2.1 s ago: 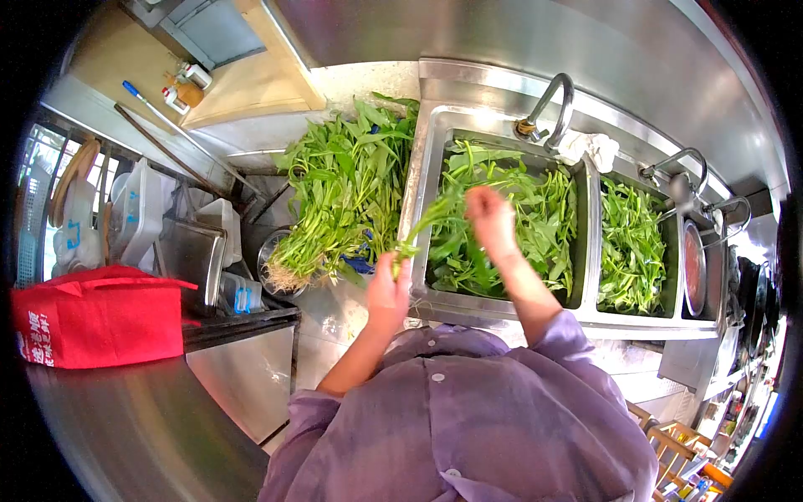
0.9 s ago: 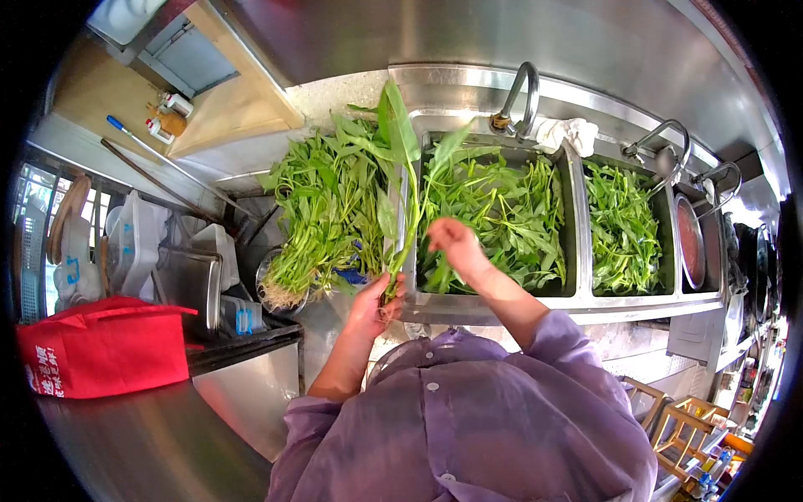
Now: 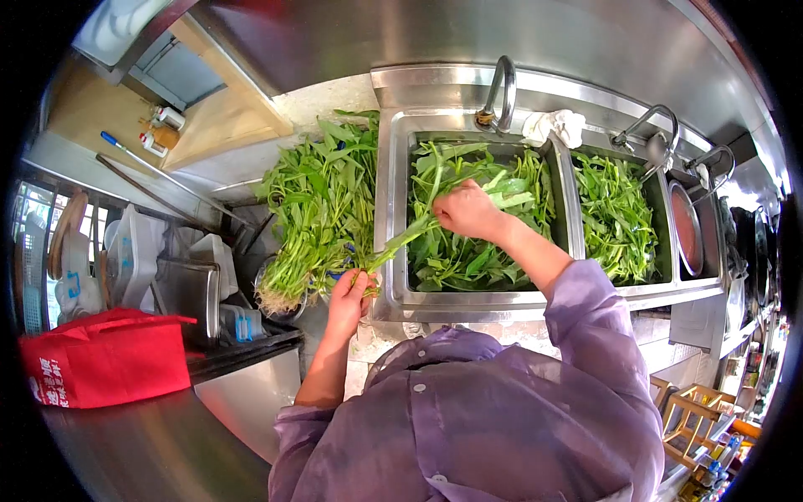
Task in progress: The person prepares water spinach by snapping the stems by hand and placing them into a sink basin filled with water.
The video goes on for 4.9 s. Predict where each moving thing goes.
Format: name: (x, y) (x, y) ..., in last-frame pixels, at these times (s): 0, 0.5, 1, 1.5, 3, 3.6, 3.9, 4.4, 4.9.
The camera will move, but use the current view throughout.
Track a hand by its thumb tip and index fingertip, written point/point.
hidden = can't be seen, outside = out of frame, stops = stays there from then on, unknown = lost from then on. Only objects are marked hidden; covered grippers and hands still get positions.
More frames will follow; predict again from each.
water spinach stalks with roots: (409, 233) (415, 244) (416, 248) (410, 263) (311, 313) hidden hidden hidden hidden
left hand: (363, 271)/(374, 276) (381, 268)/(389, 276) (388, 267)/(399, 275) (387, 270)/(400, 279) (334, 322)/(332, 328) (316, 254)/(308, 257) (311, 276)/(305, 271) (313, 274)/(305, 266) (296, 260)/(298, 264)
right hand: (446, 214)/(446, 211) (445, 228)/(448, 229) (471, 195)/(467, 194) (448, 251)/(445, 242) (466, 262)/(472, 250) (490, 241)/(493, 225) (461, 230)/(467, 218) (445, 220)/(449, 212) (434, 215)/(433, 209)

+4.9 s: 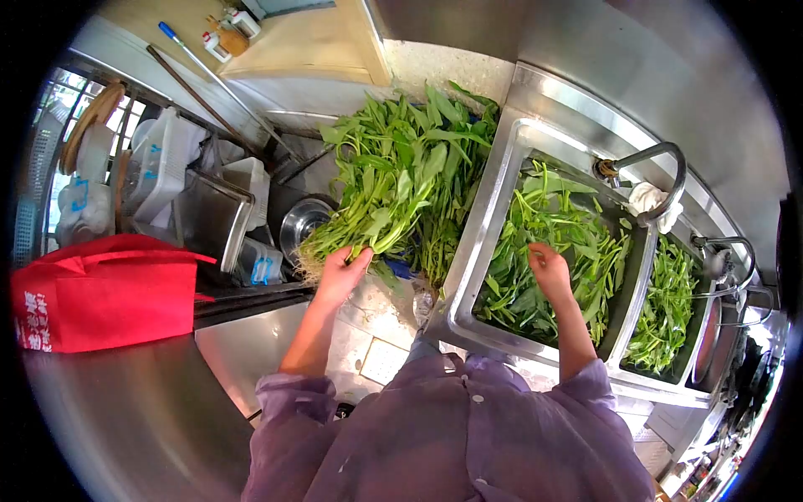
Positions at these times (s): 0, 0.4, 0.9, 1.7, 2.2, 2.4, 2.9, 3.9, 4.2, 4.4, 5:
water spinach stalks with roots: (386, 228) (435, 241) (493, 240) (530, 246) (510, 235) (506, 236) (516, 258) (500, 286) (503, 286) (506, 276) (513, 277)
left hand: (370, 253)/(369, 257) (407, 271)/(409, 265) (491, 254)/(481, 256) (497, 266)/(498, 268) (482, 272)/(479, 280) (460, 275)/(463, 285) (439, 284)/(445, 300) (471, 296)/(463, 302) (491, 298)/(481, 305) (502, 289)/(493, 301) (488, 275)/(483, 300)
right hand: (531, 256)/(531, 247) (451, 254)/(443, 241) (511, 230)/(525, 231) (524, 281)/(528, 275) (543, 255)/(543, 254) (580, 254)/(586, 242) (591, 248)/(599, 236) (569, 267)/(559, 254) (550, 268)/(547, 264) (551, 248)/(545, 247) (552, 276)/(551, 268)

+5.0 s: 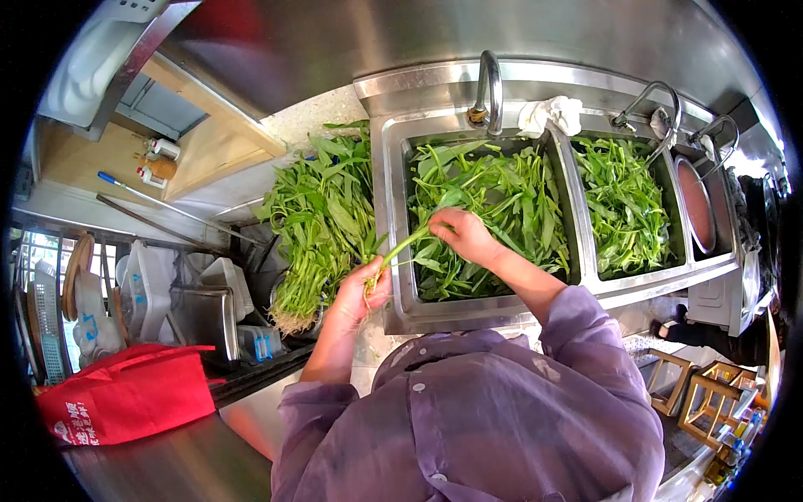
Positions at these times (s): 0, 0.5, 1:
water spinach stalks with roots: (399, 248) (396, 256) (337, 292)
left hand: (377, 256)/(383, 279) (391, 252)/(396, 271) (339, 293)/(350, 290)
right hand: (435, 229)/(433, 224) (437, 229)/(428, 221) (479, 183)/(485, 173)

